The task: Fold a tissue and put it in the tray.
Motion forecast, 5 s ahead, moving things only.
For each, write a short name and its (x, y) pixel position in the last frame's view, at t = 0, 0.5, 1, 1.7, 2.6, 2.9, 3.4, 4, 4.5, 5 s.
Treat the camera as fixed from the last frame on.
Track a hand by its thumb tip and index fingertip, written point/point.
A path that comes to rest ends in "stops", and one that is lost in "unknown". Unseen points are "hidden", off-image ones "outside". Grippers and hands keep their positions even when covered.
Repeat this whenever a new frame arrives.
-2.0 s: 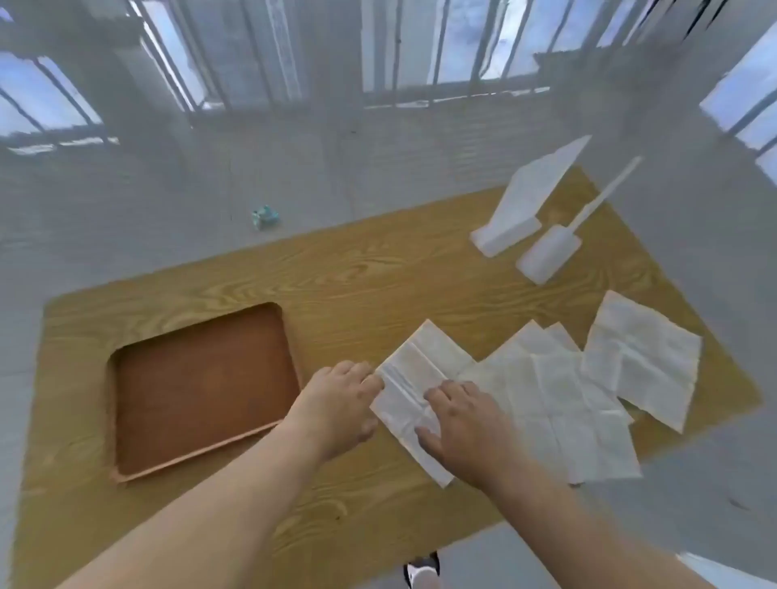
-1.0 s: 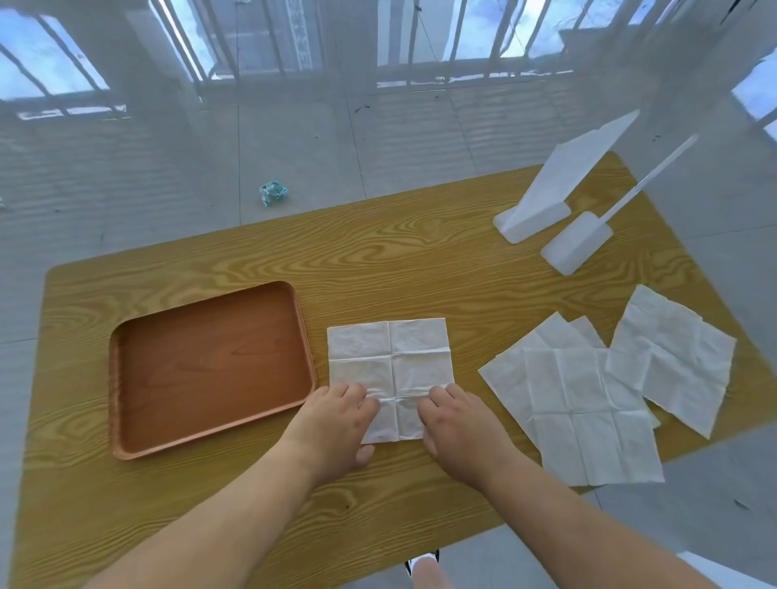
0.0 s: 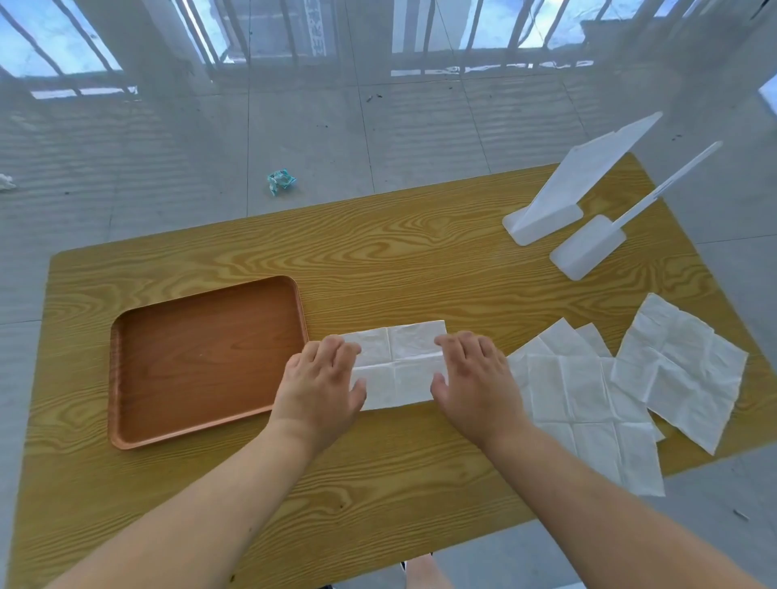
white paper tissue: (393, 364) (389, 364) (396, 363) (418, 374) (387, 414) (384, 420) (380, 382) (370, 376) (213, 351) (177, 348)
left hand: (362, 382)/(353, 360) (374, 407)/(361, 394) (376, 372)/(367, 365) (395, 399)/(363, 372) (378, 406)/(380, 393) (349, 426)/(377, 396) (372, 382)/(339, 366) (361, 369)/(353, 359) (204, 337)/(214, 342) (197, 369)/(175, 339)
right hand: (441, 382)/(443, 353) (422, 394)/(424, 398) (421, 363)/(426, 353) (439, 399)/(426, 362) (418, 422)/(406, 414) (405, 432)/(400, 431) (395, 392)/(393, 386) (396, 380)/(416, 358) (240, 350)/(236, 339) (267, 343)/(278, 330)

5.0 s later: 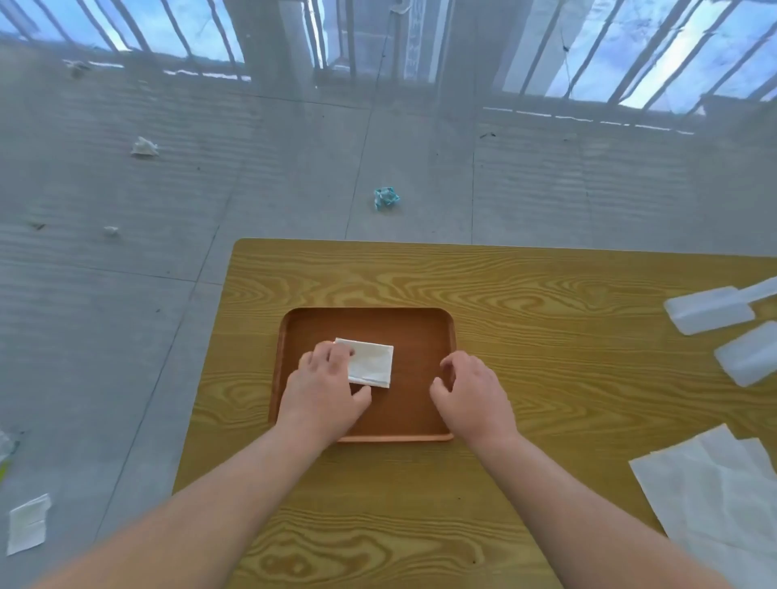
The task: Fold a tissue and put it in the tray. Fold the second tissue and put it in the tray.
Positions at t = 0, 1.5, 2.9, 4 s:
white paper tissue: (743, 525) (746, 546) (567, 458) (525, 424)
white paper tissue: (671, 481) (661, 470) (547, 443) (664, 453)
white paper tissue: (755, 454) (754, 459) (755, 525) (755, 525)
left hand: (368, 385)/(347, 349) (552, 492)/(552, 447) (571, 436)/(565, 429) (505, 461)/(505, 454)
right hand: (437, 377)/(442, 365) (708, 554)/(712, 559) (594, 515)/(607, 487) (576, 508)/(576, 440)

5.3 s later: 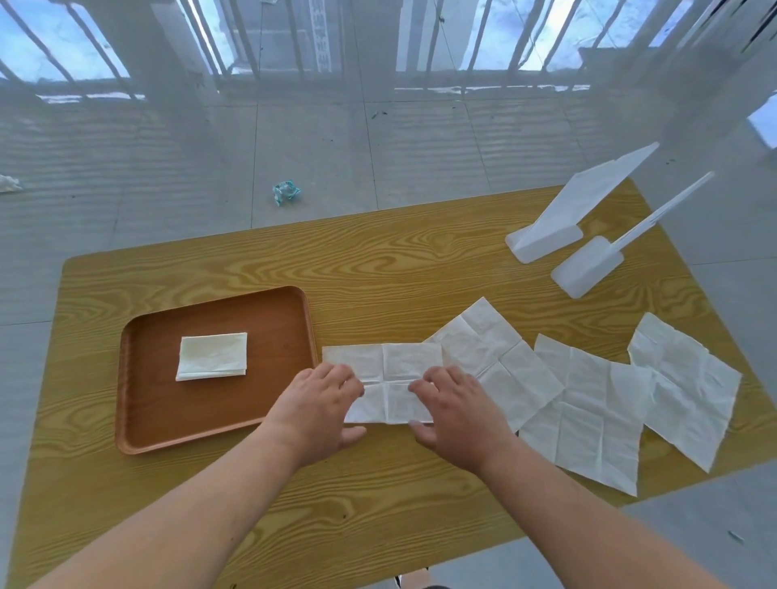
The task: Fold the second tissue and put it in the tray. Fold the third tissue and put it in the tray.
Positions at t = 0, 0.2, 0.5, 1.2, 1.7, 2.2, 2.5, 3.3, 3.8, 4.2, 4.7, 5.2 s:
white paper tissue: (384, 383) (384, 383) (384, 383) (395, 385) (381, 377) (392, 381) (416, 378) (414, 386) (417, 387) (312, 362) (220, 351) (223, 352)
white paper tissue: (495, 364) (495, 364) (495, 364) (495, 364) (495, 364) (495, 364) (495, 364) (495, 364) (495, 364) (495, 364) (495, 364) (484, 380)
left hand: (369, 425)/(363, 383) (363, 432)/(358, 402) (366, 440)/(364, 402) (366, 392)/(359, 396) (344, 415)/(337, 400) (348, 392)/(346, 390) (417, 432)/(412, 398) (409, 388)/(390, 345) (408, 382)/(410, 360) (284, 360)/(281, 356) (179, 341)/(163, 339) (345, 411)/(346, 384)
right hand: (412, 422)/(413, 387) (413, 426)/(413, 408) (420, 420)/(421, 419) (431, 397)/(432, 394) (421, 424)/(408, 388) (419, 440)/(404, 401) (442, 440)/(437, 437) (440, 435)/(423, 394) (442, 389)/(463, 343) (318, 376)/(314, 368) (236, 345)/(246, 362) (425, 402)/(435, 373)

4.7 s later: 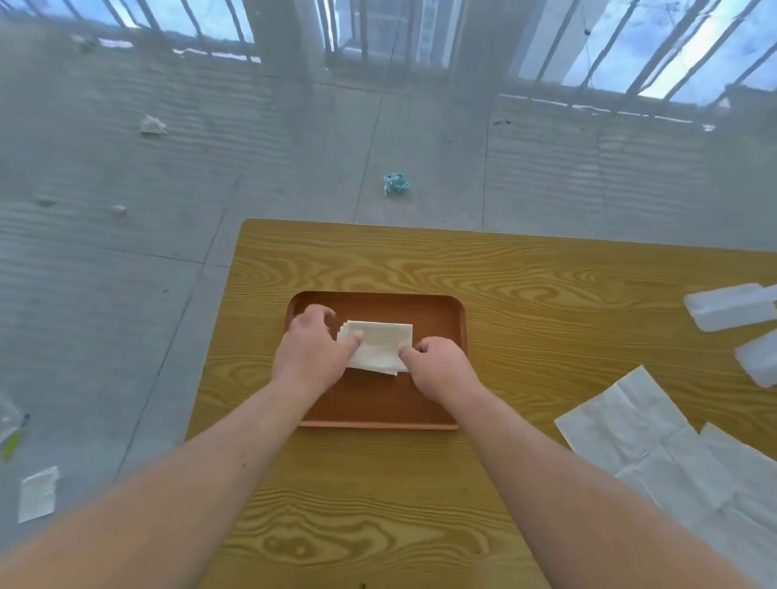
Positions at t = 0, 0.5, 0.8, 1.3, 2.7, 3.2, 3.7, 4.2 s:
white paper tissue: (647, 449) (639, 450) (576, 435) (556, 438) (568, 435) (569, 427) (566, 424) (560, 423)
left hand: (356, 331)/(336, 323) (505, 447)/(501, 416) (544, 446)/(523, 398) (541, 417)/(514, 412) (563, 465)/(553, 468) (561, 434)/(546, 424) (566, 450)/(549, 459) (557, 472)/(551, 435)
right hand: (406, 347)/(411, 368) (584, 460)/(599, 431) (566, 483)/(546, 444) (593, 510)/(576, 459) (592, 521)/(602, 471) (610, 490)/(601, 488) (608, 456)/(603, 458) (584, 478)/(577, 455)

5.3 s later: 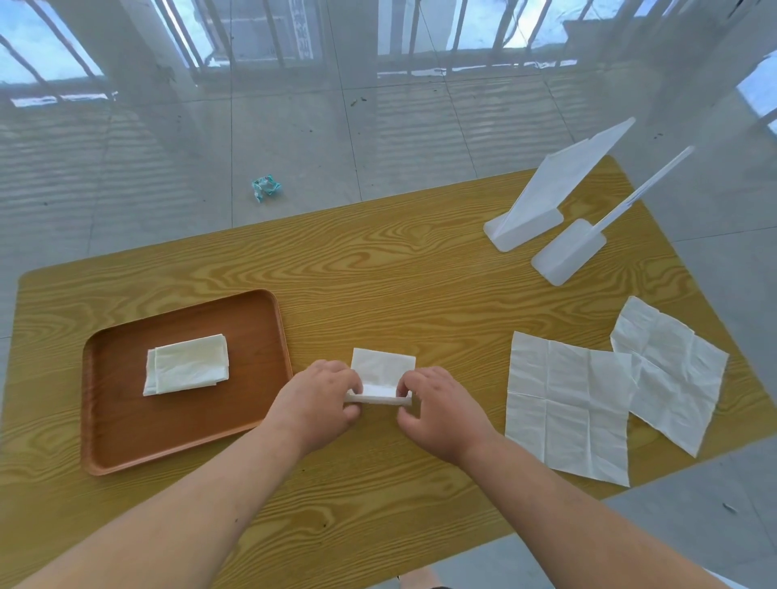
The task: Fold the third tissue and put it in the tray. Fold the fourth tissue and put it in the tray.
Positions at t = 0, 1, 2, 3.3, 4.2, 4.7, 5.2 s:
white paper tissue: (381, 378) (380, 394) (163, 363) (184, 365) stops
white paper tissue: (568, 407) (568, 407) (568, 407) (387, 370) (391, 376) (388, 373) (392, 367)
left hand: (359, 402)/(360, 391) (365, 403)/(355, 403) (140, 361)/(132, 379) (355, 436)/(359, 393) (341, 418)/(342, 395) (330, 419)/(334, 421) (340, 371)/(307, 372)
right hand: (401, 409)/(401, 400) (396, 402)/(419, 441) (193, 355)/(199, 372) (395, 439)/(385, 401) (388, 432)/(391, 418) (398, 441)/(391, 409) (398, 444)/(389, 400)

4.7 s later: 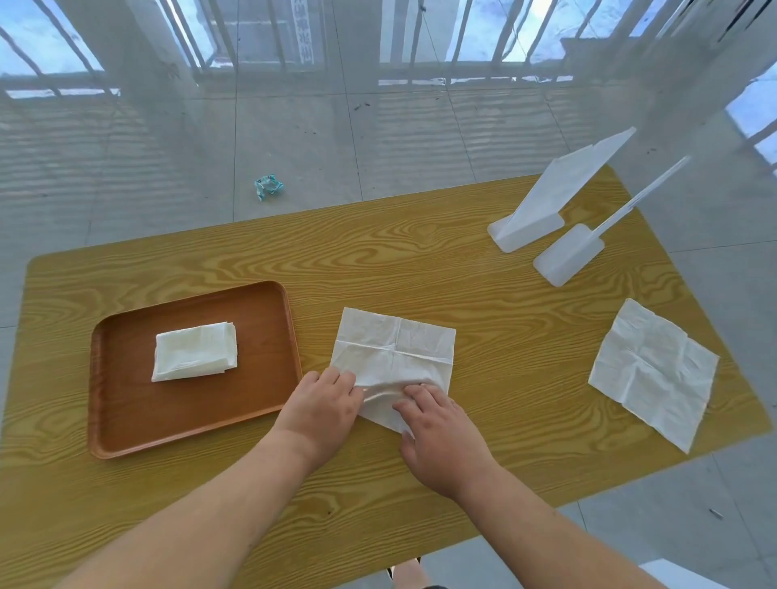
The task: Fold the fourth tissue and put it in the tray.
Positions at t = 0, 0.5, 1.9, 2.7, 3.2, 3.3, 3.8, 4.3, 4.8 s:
white paper tissue: (392, 368) (396, 361) (406, 393) (368, 364) (352, 364) (357, 364) (376, 363) (395, 383) (396, 390)
left hand: (338, 409)/(341, 411) (349, 361)/(316, 362) (383, 396)/(366, 413) (332, 376)/(330, 380) (323, 383)/(319, 390) (332, 379)/(326, 380) (339, 380)/(338, 360) (370, 430)/(380, 413) (376, 419)/(371, 380)
right hand: (404, 431)/(397, 400) (404, 434)/(395, 391) (442, 434)/(438, 407) (412, 429)/(401, 394) (408, 411)/(388, 371) (409, 414)/(386, 373) (416, 422)/(399, 376) (426, 416)/(420, 397) (408, 419)/(401, 401)

